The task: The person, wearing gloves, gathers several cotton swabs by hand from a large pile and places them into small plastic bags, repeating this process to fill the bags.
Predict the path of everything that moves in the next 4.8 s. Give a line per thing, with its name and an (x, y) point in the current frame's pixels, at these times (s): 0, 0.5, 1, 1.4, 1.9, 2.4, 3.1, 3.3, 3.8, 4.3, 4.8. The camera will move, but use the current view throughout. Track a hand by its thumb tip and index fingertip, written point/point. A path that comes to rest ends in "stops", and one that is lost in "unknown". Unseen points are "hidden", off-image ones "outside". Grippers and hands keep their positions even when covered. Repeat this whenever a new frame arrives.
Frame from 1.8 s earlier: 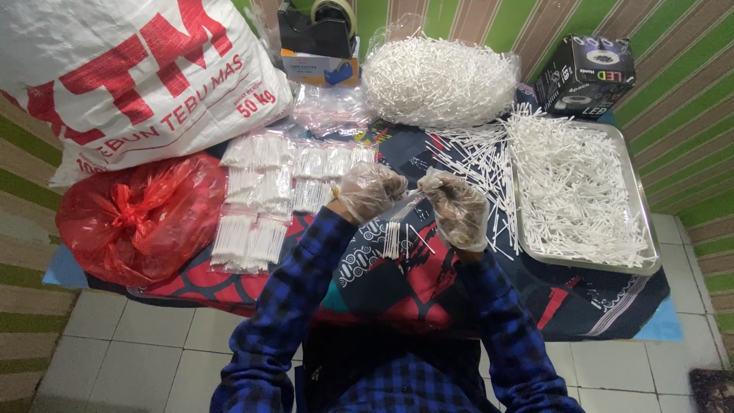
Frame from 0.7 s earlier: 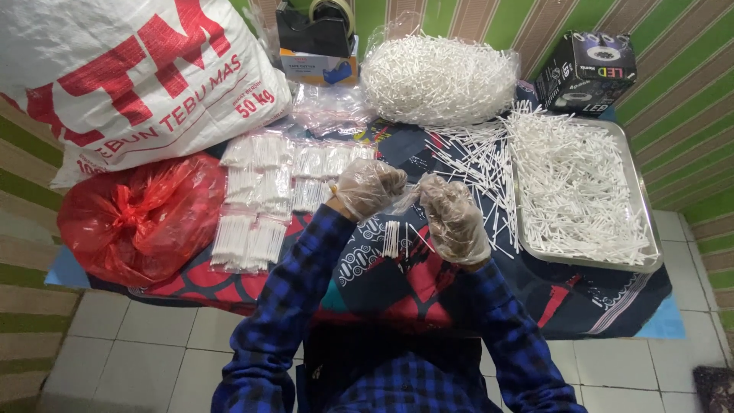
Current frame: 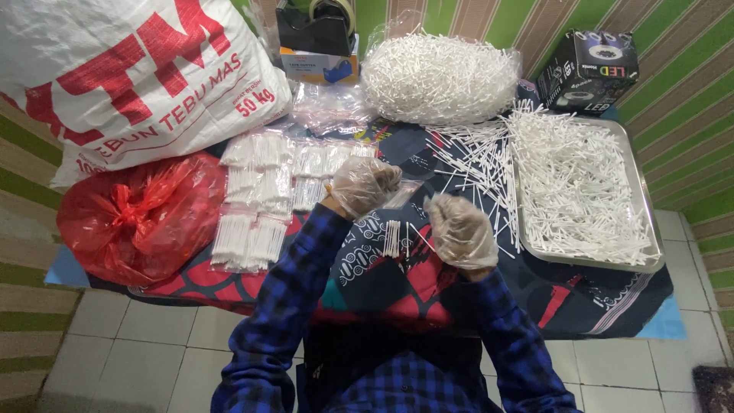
small bunch of cotton swabs: (396, 237) (393, 236) (403, 228) (423, 207) (425, 184) (420, 193) hidden hidden hidden hidden hidden
few white cotton swabs: hidden hidden hidden (411, 235) (411, 235) (411, 235) (411, 235) (411, 235) (411, 235) (404, 230) (434, 196)
left hand: (401, 179)/(389, 183) (388, 181)/(382, 186) (390, 191)/(381, 195) (388, 188)/(377, 188) (396, 190)/(397, 193) (406, 196)/(402, 199) (406, 194)/(392, 194) (408, 192)/(392, 196) (399, 180)/(384, 184) (387, 174)/(378, 166) (389, 186)/(382, 191)
right hand: (429, 199)/(439, 190) (399, 223)/(407, 207) (403, 233)/(413, 230) (417, 210)/(416, 206) (433, 176)/(444, 176) (421, 177)/(430, 174) (418, 191)/(427, 168) (421, 193)/(419, 185) (426, 203)/(426, 196) (403, 227)/(412, 230) (430, 211)/(425, 201)

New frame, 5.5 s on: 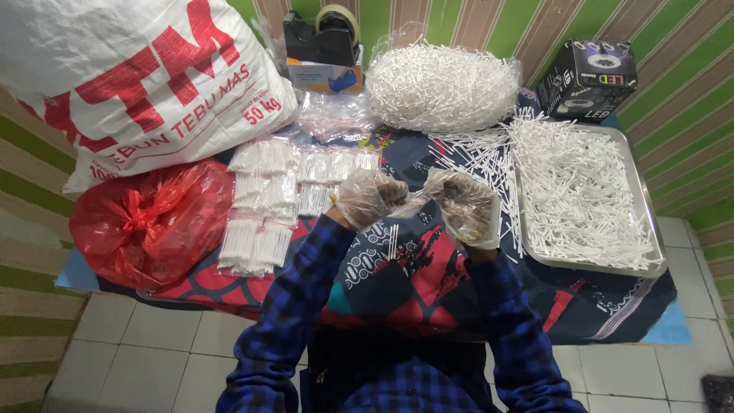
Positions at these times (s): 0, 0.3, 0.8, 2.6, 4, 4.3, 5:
few white cotton swabs: (392, 241) (392, 241) (392, 241) (420, 221) (407, 200) hidden hidden
left hand: (402, 189)/(387, 196) (408, 204)/(404, 202) (407, 195)/(392, 197) (388, 188)/(377, 195) (407, 189)/(393, 189) (401, 191)/(389, 190) (392, 183)/(397, 169)
right hand: (452, 198)/(451, 180) (451, 197)/(440, 183) (413, 196)/(421, 176) (420, 230)/(421, 226) (412, 196)/(418, 175) (409, 203)/(413, 185) (419, 194)/(413, 188)

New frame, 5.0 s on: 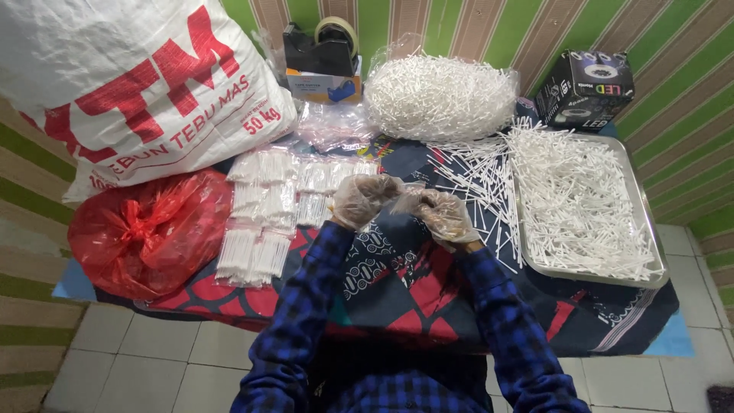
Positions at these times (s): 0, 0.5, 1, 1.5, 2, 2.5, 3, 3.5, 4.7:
left hand: (391, 190)/(397, 177) (404, 198)/(398, 167) (412, 189)/(407, 166) (407, 193)/(401, 159) (419, 195)/(407, 173) (410, 189)/(403, 173) (403, 193)/(401, 184) stops
right hand: (418, 202)/(412, 196) (406, 195)/(406, 189) (408, 192)/(413, 185) (414, 198)/(417, 188) (408, 197)/(414, 194) (400, 195)/(406, 199) (408, 193)/(411, 191) (402, 201)/(408, 188) (406, 195)/(413, 190)

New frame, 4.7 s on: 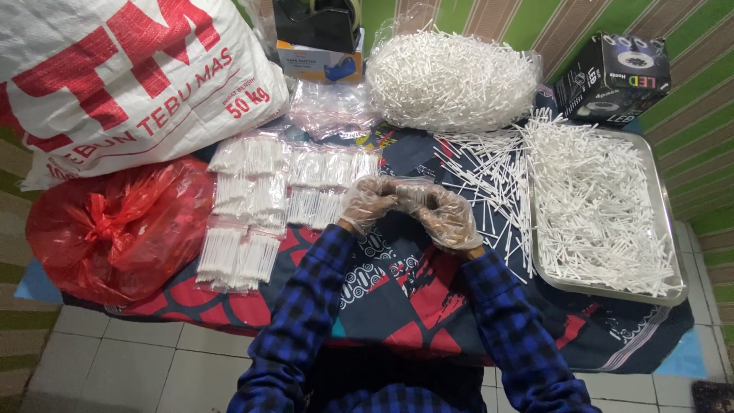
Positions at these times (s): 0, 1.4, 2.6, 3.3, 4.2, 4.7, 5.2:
small clear zip bag: (412, 195) (411, 205) (410, 228) (409, 232) (391, 208) (372, 164) (364, 170)
left hand: (400, 196)/(399, 183) (412, 200)/(411, 189) (412, 197)/(410, 198) (407, 204)/(409, 204) (387, 179)/(387, 181) (372, 131)/(369, 135) (335, 124)/(338, 122)
right hand: (408, 197)/(416, 191) (421, 203)/(418, 193) (416, 199)/(416, 204) (419, 201)/(420, 211) (398, 210)/(399, 208) (376, 188)/(394, 140) (369, 193)/(370, 185)

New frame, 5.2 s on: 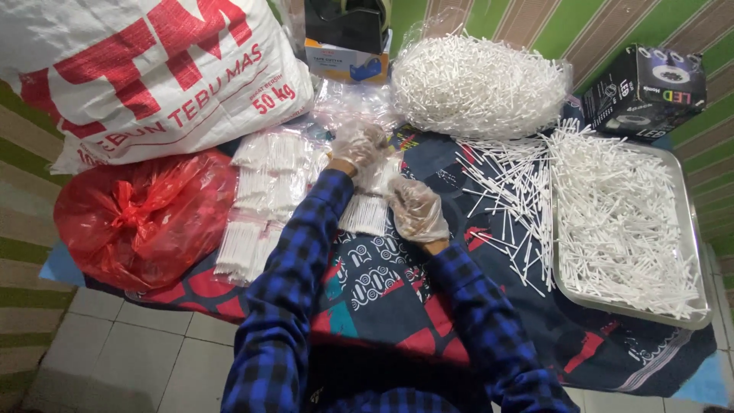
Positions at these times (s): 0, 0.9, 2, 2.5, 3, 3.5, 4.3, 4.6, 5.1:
left hand: (356, 125)/(360, 123) (378, 165)/(373, 156) (390, 176)/(389, 167) (450, 200)/(455, 187) (456, 213)/(465, 196) (453, 214)/(461, 200) (459, 207)/(460, 197) (465, 199)/(465, 189) (463, 195)/(461, 185)
right hand: (388, 196)/(389, 188) (385, 186)/(386, 184) (411, 175)/(417, 165) (495, 157)/(505, 161) (509, 187)/(510, 200) (503, 196)/(509, 199) (510, 187)/(516, 195) (495, 181)/(518, 188) (449, 195)/(451, 192)

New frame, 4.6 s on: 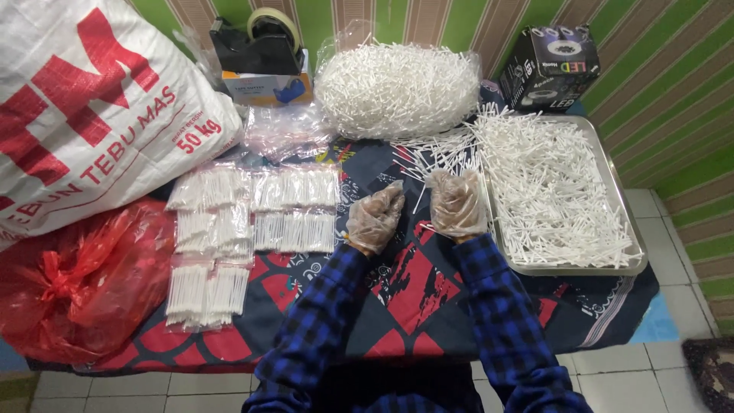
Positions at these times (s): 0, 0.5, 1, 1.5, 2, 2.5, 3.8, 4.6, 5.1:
gathered bundle of cotton swabs: hidden (393, 197) (395, 193) (407, 201) (395, 185) (386, 188) (387, 185) (401, 199) (395, 192)
left hand: (403, 198)/(402, 189) (401, 195)/(399, 186) (399, 193)/(399, 186) (412, 212)/(415, 201) (397, 193)/(393, 182) (391, 187)/(382, 178) (388, 182)/(388, 180) (401, 199)/(396, 207) (405, 208)/(408, 195)
right hand: (425, 177)/(446, 179) (386, 198)/(389, 195) (401, 199)/(399, 200) (408, 187)/(406, 183) (414, 178)/(420, 180) (386, 199)/(387, 197) (419, 205)/(417, 192) (401, 197)/(397, 190) (397, 191)/(393, 172)

